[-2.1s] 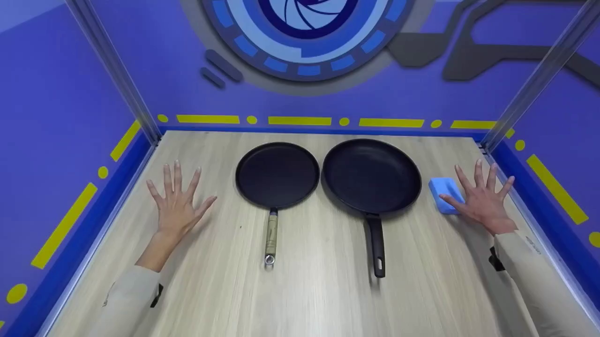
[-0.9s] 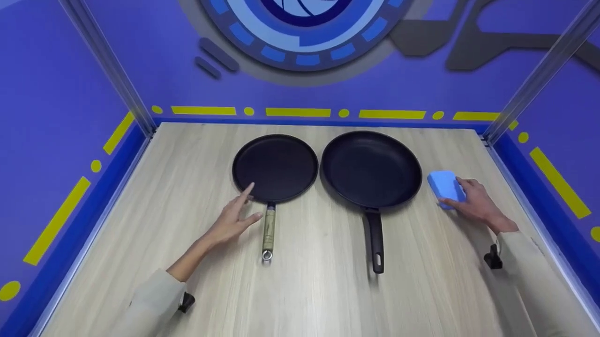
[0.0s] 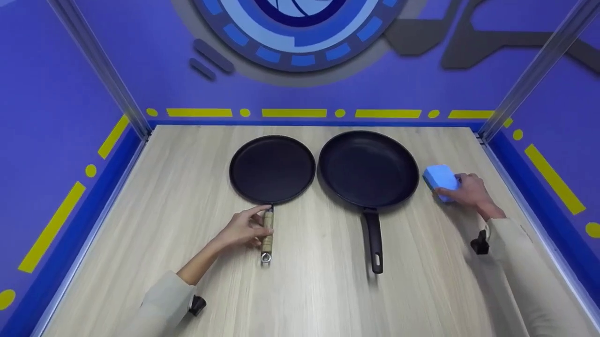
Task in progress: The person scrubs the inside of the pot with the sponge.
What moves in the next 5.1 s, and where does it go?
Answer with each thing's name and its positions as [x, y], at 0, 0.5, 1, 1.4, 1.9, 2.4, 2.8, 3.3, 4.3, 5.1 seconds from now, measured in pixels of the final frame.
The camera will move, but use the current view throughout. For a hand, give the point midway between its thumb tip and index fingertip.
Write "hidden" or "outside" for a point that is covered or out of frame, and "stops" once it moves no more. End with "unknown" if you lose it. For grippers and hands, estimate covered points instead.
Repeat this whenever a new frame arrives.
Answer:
blue sponge: [442, 182] [434, 164] [388, 147] [325, 152] [276, 183] [274, 185] [269, 187] [259, 186] [246, 164] [278, 148]
right hand: [450, 186] [440, 168] [393, 150] [333, 157] [285, 185] [281, 189] [275, 193] [263, 193] [252, 169] [282, 155]

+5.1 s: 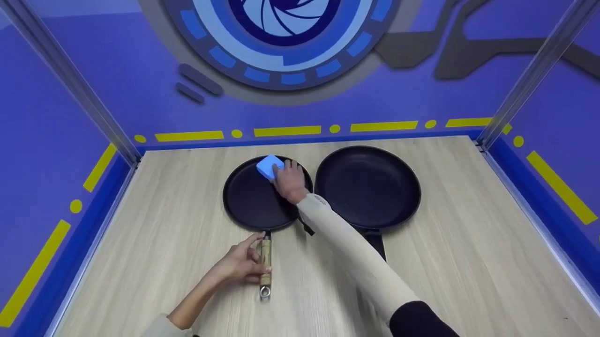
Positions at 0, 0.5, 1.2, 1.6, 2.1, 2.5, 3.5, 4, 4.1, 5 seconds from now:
blue sponge: [273, 169] [254, 178] [259, 213] [243, 201] [246, 178] [272, 169] [254, 210] [269, 208] [269, 200] [288, 178]
right hand: [277, 176] [260, 186] [266, 220] [250, 209] [252, 184] [276, 176] [262, 218] [278, 213] [278, 207] [294, 188]

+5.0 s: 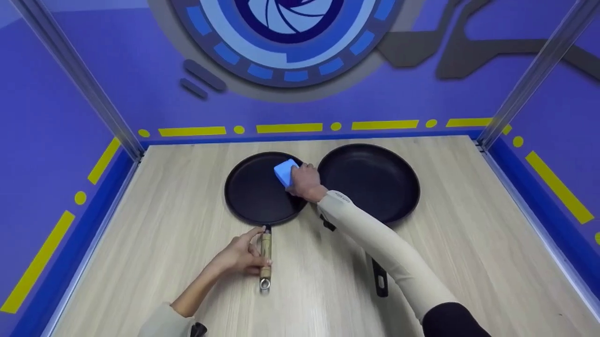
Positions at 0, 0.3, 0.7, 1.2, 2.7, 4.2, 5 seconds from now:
blue sponge: [289, 174] [286, 184] [262, 199] [243, 192] [283, 191] [275, 209] [251, 204]
right hand: [295, 184] [292, 195] [269, 211] [251, 203] [281, 207] [287, 208] [259, 214]

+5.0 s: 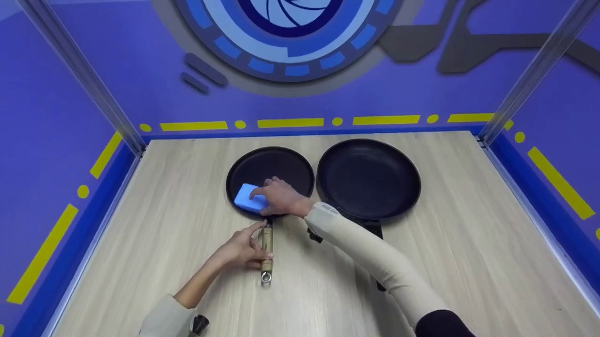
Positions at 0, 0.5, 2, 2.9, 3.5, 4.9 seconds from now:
blue sponge: [252, 198] [243, 177] [293, 179] [250, 198] [265, 200] [341, 160]
right hand: [260, 208] [250, 187] [290, 194] [256, 209] [270, 209] [346, 168]

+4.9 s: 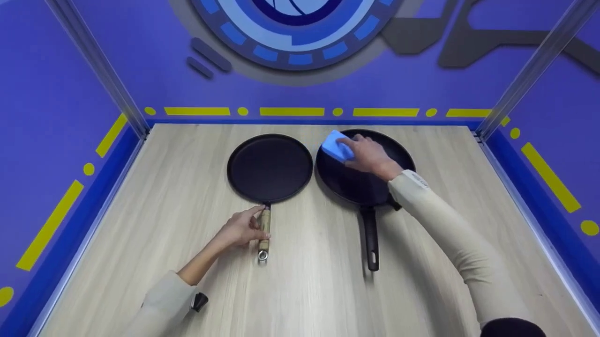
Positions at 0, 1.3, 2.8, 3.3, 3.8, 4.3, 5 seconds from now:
blue sponge: [339, 148] [347, 175] [392, 168] [391, 190] [371, 195] [335, 180] [344, 148]
left hand: [270, 224] [381, 237] [383, 237] [383, 235] stops
right hand: [344, 156] [349, 182] [392, 173] [389, 192] [368, 197] [336, 179] [343, 149]

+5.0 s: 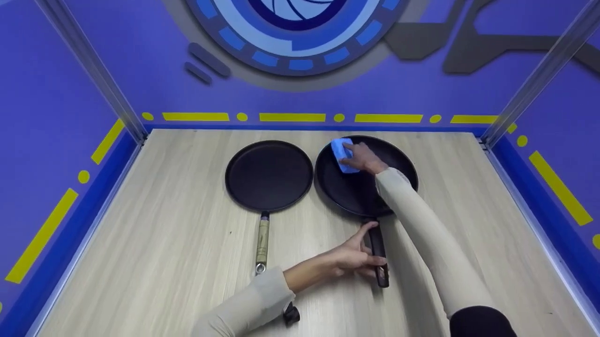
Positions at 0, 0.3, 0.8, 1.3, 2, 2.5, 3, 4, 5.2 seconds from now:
blue sponge: [345, 155] [348, 160] [342, 184] [352, 194] [358, 160] [378, 166] [347, 165] [353, 166] [346, 191]
right hand: [345, 156] [347, 163] [343, 191] [351, 201] [358, 166] [376, 177] [347, 170] [359, 170] [352, 194]

